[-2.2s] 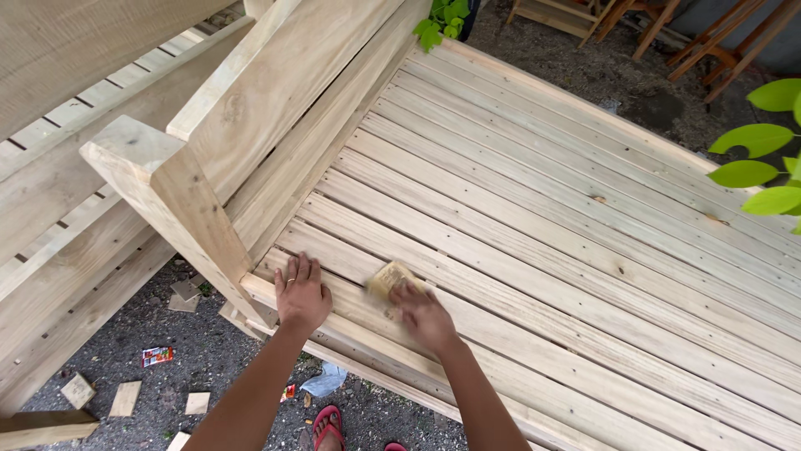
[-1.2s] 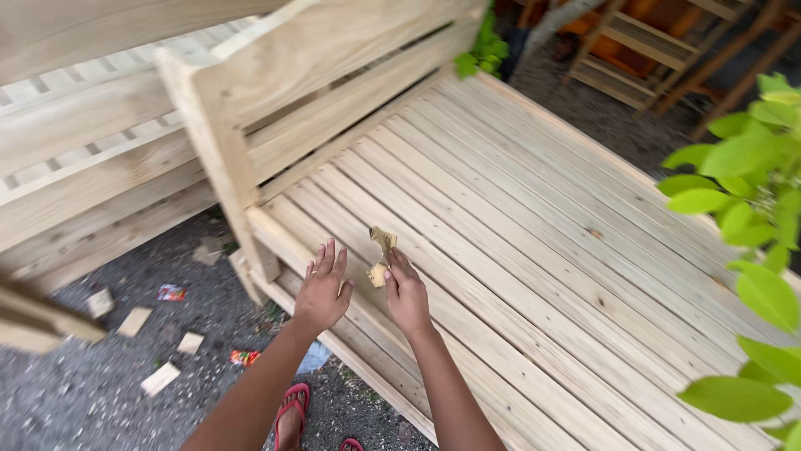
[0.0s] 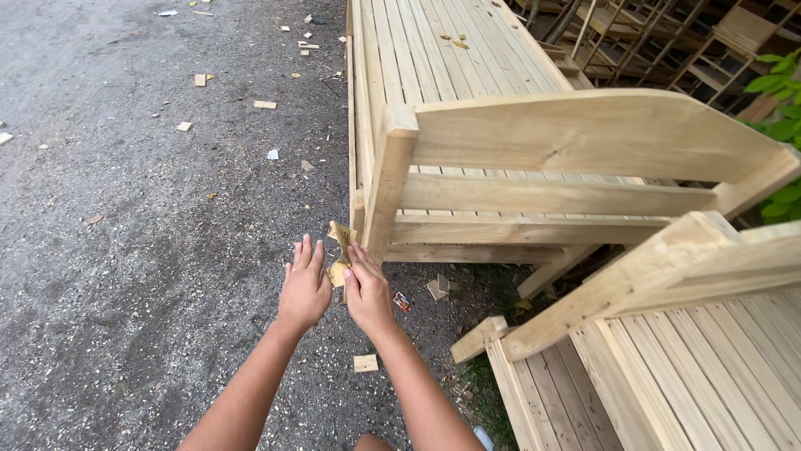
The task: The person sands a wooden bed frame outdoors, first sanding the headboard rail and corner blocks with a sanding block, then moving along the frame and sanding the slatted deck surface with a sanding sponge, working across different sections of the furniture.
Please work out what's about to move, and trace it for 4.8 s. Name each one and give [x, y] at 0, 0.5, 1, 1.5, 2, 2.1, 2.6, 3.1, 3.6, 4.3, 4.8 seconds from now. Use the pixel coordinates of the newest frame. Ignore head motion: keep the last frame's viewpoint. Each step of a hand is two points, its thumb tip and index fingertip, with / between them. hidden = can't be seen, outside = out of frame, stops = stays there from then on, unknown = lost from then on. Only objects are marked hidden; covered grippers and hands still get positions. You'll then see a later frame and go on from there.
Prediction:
tan folded sandpaper sheet: [342, 251] [325, 194] [361, 164] [378, 158] [419, 217] [417, 228] [419, 242] [412, 247] [412, 246] [412, 247] [412, 233]
left hand: [327, 271]/[319, 238] [314, 197]/[310, 181] [351, 166]/[362, 168] [369, 154]/[385, 170] [411, 186]/[424, 190] [406, 190]/[421, 189] [398, 195]/[417, 196] [399, 196]/[410, 199] [394, 198]/[410, 203] [394, 209]/[416, 215] [446, 193]/[464, 186]
right hand: [348, 268]/[351, 246] [325, 207]/[321, 196] [355, 168]/[364, 159] [367, 159]/[383, 159] [417, 193]/[441, 191] [421, 198]/[445, 196] [423, 215]/[441, 206] [428, 227]/[446, 220] [421, 229]/[443, 225] [422, 230]/[444, 227] [411, 229]/[436, 232]

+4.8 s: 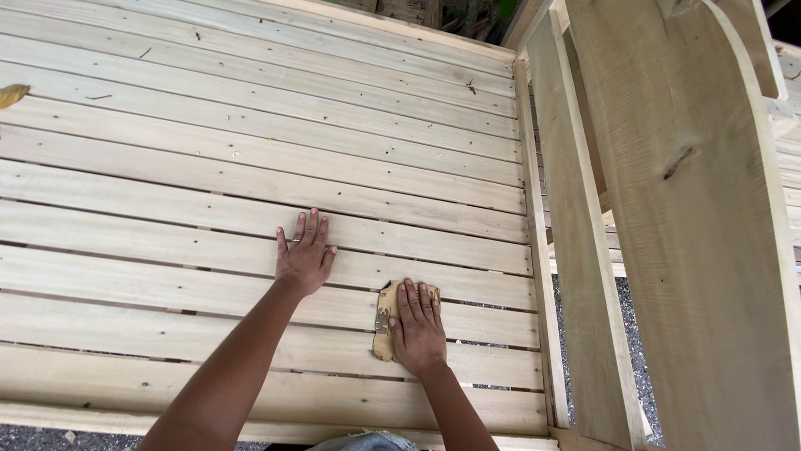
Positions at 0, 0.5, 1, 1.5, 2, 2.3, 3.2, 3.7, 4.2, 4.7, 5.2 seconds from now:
tan folded sandpaper sheet: [398, 318] [405, 306] [422, 294] [414, 258] [364, 238] [410, 255] [447, 252] [495, 243] [338, 172] [458, 199] [464, 200]
left hand: [334, 248]/[324, 217] [321, 205]/[307, 176] [347, 252]/[339, 221] [308, 234]/[300, 210] [297, 237]/[294, 219] [302, 239]/[296, 219] [320, 225]/[299, 198] [318, 225]/[297, 198] [314, 232]/[289, 204] [315, 229]/[297, 203] [312, 229]/[300, 206]
right hand: [393, 318]/[404, 285] [396, 305]/[416, 273] [404, 292]/[426, 265] [383, 267]/[392, 239] [318, 246]/[325, 219] [432, 232]/[436, 217] [433, 254]/[449, 234] [476, 225]/[503, 214] [316, 182]/[316, 157] [435, 200]/[450, 182] [444, 206]/[455, 182]

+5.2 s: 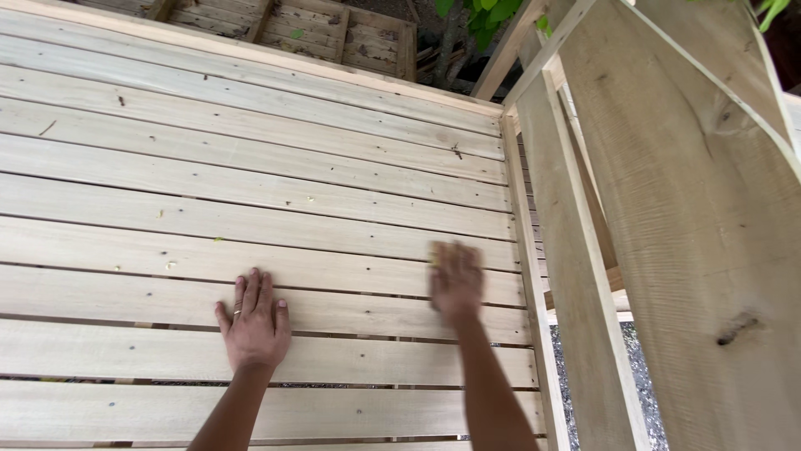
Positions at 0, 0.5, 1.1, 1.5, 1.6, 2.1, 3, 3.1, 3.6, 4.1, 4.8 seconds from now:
tan folded sandpaper sheet: [451, 261] [308, 294] [452, 316] [322, 350] [419, 337] [297, 351] [321, 318] [319, 361] [416, 323] [456, 340] [307, 379]
left hand: [279, 302]/[264, 274] [271, 297]/[264, 272] [281, 285]/[270, 254] [262, 328]/[242, 294] [263, 336]/[240, 300] [250, 337]/[230, 305] [257, 345]/[242, 310] [256, 342]/[242, 308] [258, 349]/[242, 313] [269, 344]/[254, 309] [215, 368]/[191, 337]
right hand: [429, 268]/[439, 239] [298, 312]/[307, 273] [426, 319]/[448, 291] [306, 376]/[305, 334] [396, 349]/[406, 316] [266, 383]/[274, 337] [297, 342]/[315, 300] [297, 387]/[312, 338] [385, 333]/[413, 305] [418, 341]/[451, 315] [291, 420]/[283, 371]

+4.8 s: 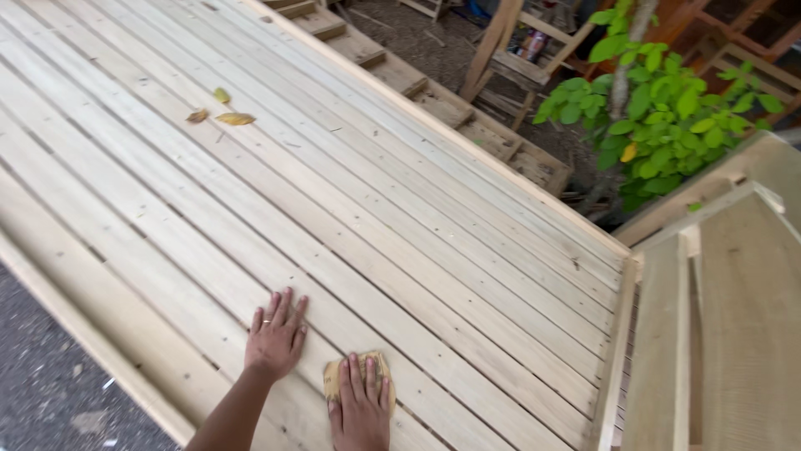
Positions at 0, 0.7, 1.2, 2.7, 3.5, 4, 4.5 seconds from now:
tan folded sandpaper sheet: [359, 380] [272, 298] [247, 259] [326, 304] [256, 238] [265, 248] [238, 243]
left hand: [306, 326]/[305, 295] [210, 291]/[197, 261] [208, 277]/[212, 244] [213, 239]/[236, 224] [210, 231]/[223, 227] [213, 236]/[228, 230] [216, 217]/[233, 198]
right hand: [330, 403]/[346, 361] [241, 312]/[268, 275] [218, 270]/[246, 239] [304, 293]/[340, 289] [242, 245]/[275, 234] [246, 252]/[277, 238] [217, 251]/[243, 233]

